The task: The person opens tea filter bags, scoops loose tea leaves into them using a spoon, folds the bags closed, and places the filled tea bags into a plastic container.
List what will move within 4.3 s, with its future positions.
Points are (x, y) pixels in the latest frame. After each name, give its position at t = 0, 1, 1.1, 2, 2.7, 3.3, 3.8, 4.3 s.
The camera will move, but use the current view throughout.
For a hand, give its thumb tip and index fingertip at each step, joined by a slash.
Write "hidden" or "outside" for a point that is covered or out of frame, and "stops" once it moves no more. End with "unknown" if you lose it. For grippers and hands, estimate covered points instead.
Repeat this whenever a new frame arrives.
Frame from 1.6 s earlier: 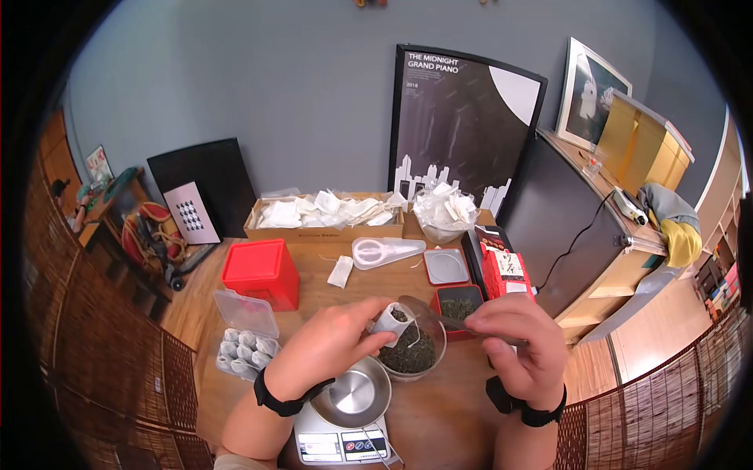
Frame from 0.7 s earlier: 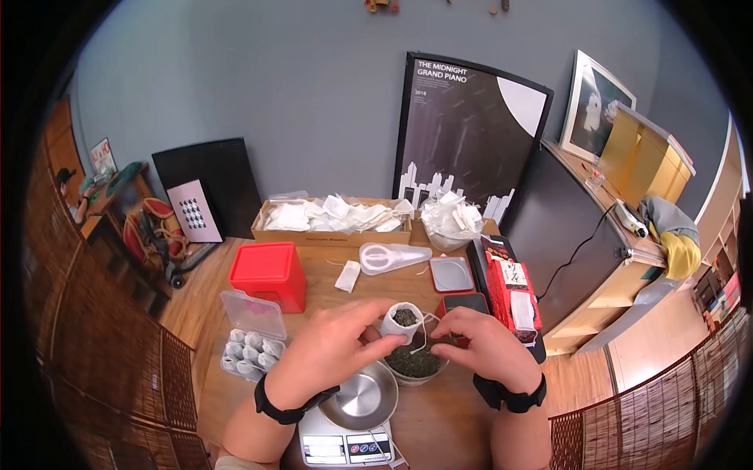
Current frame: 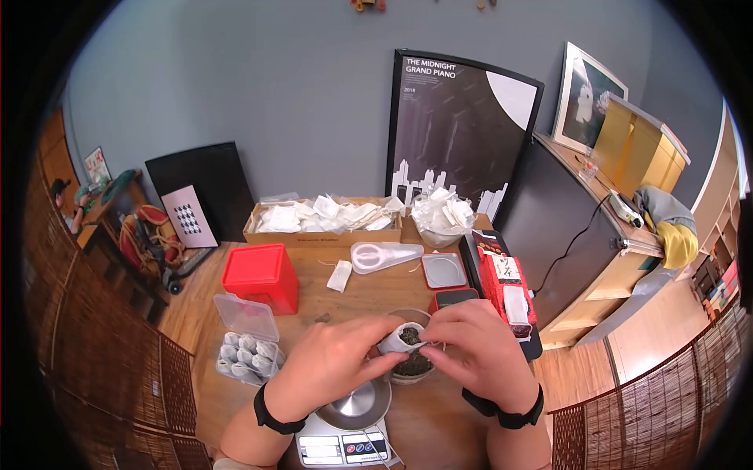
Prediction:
white filled tea filter bag: (401, 340) (403, 358) (403, 359) (398, 365) hidden hidden (294, 398) (250, 367)
left hand: (402, 359)/(401, 326) (405, 359)/(404, 346) (404, 358)/(403, 346) (403, 361)/(402, 344) (404, 359)/(401, 346) (396, 368)/(394, 356) (292, 388)/(290, 382) (248, 369)/(247, 362)
right hand: (425, 352)/(427, 335) (421, 358)/(425, 347) (420, 357)/(424, 343) (418, 354)/(422, 346) (420, 352)/(424, 346) (434, 361)/(440, 357) (417, 375)/(417, 356) (414, 381)/(417, 372)

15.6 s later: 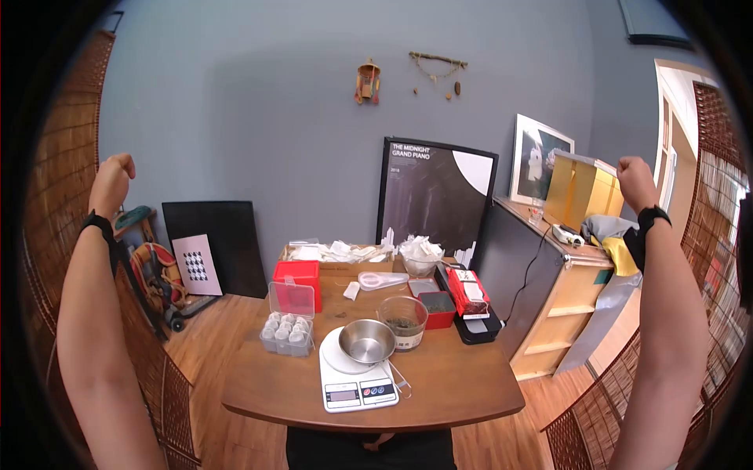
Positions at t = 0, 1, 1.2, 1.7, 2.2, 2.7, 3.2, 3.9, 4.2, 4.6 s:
left hand: (121, 173)/(125, 175) (154, 239)/(153, 244) (171, 250)/(167, 257) (212, 291)/(209, 296) (249, 307)/(245, 313) (256, 323)/(249, 331) (264, 324)/(248, 331) (264, 319)/(255, 315) (271, 313)/(265, 310) (270, 316)/(265, 314)
right hand: (623, 169)/(624, 173) (598, 251)/(598, 256) (588, 269)/(586, 272) (549, 310)/(547, 312) (507, 325)/(507, 335) (497, 340)/(498, 344) (496, 341)/(497, 346) (475, 290)/(476, 291) (443, 275)/(445, 274) (435, 295)/(437, 295)

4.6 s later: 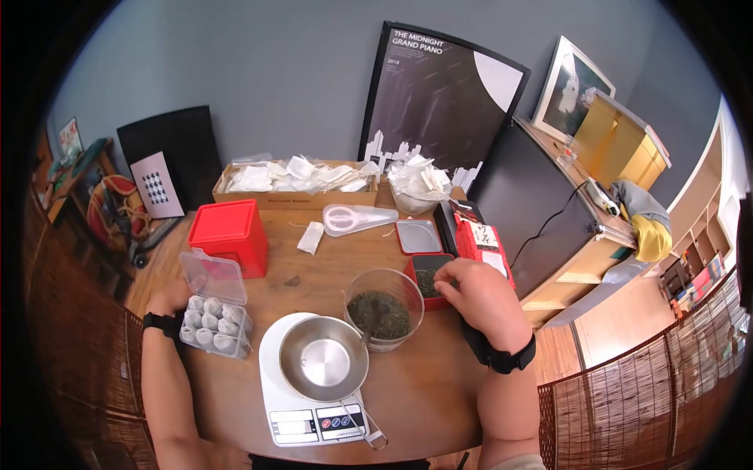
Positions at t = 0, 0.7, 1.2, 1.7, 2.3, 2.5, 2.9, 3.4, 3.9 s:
open red tea tin: (429, 280) (428, 279) (431, 288) (433, 306) (434, 302) (441, 307) (438, 314) (447, 342) (446, 355)
right hand: (442, 284)/(443, 283) (427, 306)/(430, 302) (425, 317)/(432, 316) (424, 323)/(431, 316) (418, 332)/(419, 305) (437, 323)/(443, 275) (442, 344)/(452, 281) (449, 372)/(463, 308) (443, 386)/(463, 326)

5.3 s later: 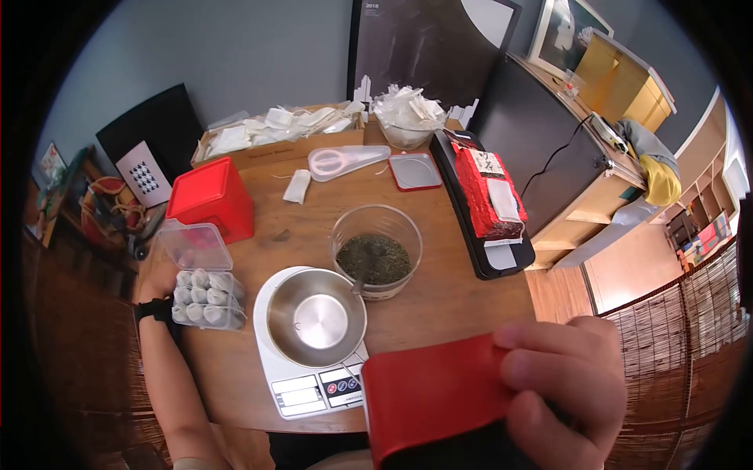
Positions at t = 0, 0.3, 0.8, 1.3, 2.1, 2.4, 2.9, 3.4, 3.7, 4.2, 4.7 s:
open red tea tin: (441, 405) (453, 434) (465, 453) (475, 405) (464, 282) (466, 281) (463, 321) (476, 333) (469, 321) (452, 308) (454, 336)
left hand: (190, 254)/(182, 240) (191, 254)/(182, 241) (193, 255)/(180, 243) (193, 253)/(185, 239) (190, 258)/(181, 244) (188, 255)/(185, 254) (178, 252)/(183, 254) (179, 251)/(181, 256) stops
right hand: (482, 417)/(488, 352) outside/(531, 412) outside/(567, 425) (474, 437)/(504, 336) (464, 337)/(478, 236) (458, 340)/(512, 228) (522, 349)/(510, 267) (588, 345)/(521, 291) (577, 354)/(512, 292) (446, 355)/(465, 263) (494, 362)/(483, 332)

